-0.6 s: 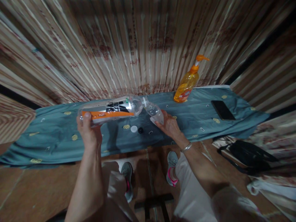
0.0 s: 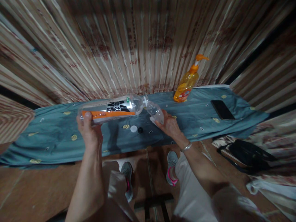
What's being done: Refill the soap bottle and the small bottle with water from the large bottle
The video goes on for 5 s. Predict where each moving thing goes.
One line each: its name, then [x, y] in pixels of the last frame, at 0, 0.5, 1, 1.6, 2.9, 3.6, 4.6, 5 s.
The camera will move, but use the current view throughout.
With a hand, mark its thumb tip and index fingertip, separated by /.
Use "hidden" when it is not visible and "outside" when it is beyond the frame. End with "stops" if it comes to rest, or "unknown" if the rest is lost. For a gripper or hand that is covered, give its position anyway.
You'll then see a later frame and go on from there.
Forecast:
left hand: [90, 112]/[90, 112] [89, 113]/[91, 111] [93, 113]/[92, 111] [96, 113]/[92, 109] [99, 112]/[92, 107] [98, 112]/[92, 106] [99, 113]/[92, 103] [101, 114]/[90, 100]

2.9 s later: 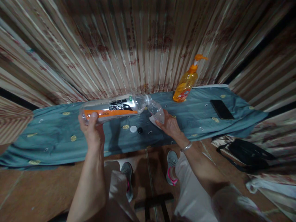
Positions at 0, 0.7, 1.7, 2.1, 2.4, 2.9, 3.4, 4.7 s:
left hand: [98, 113]/[91, 107] [97, 113]/[91, 107] [98, 114]/[91, 103] [100, 114]/[89, 100] [100, 114]/[89, 101] [100, 114]/[88, 99] [100, 114]/[92, 104] [101, 114]/[90, 103]

